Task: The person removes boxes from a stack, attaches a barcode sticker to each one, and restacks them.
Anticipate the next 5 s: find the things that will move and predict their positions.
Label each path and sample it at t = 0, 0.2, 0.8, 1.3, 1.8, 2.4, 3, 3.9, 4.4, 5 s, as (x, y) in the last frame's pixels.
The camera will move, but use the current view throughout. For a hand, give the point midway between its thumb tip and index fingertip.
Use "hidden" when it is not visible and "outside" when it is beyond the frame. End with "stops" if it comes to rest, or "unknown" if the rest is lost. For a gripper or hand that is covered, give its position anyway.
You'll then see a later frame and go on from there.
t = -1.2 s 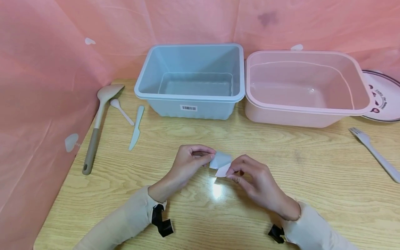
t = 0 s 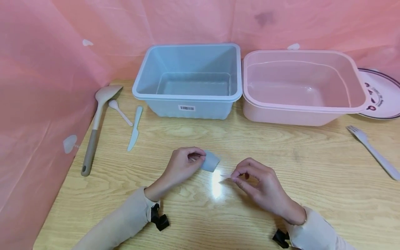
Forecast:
white barcode sticker: (227, 179) (227, 178) (229, 173) (234, 164) (235, 158) (245, 154) (272, 141) (294, 120) (292, 117) (293, 116)
left hand: (212, 158) (210, 157) (234, 174) (231, 167) (231, 160) (242, 154) (268, 140) (291, 121) stops
right hand: (240, 180) (240, 179) (240, 176) (250, 161) (255, 161) (261, 160) (289, 146) (309, 125) (309, 121) (309, 117)

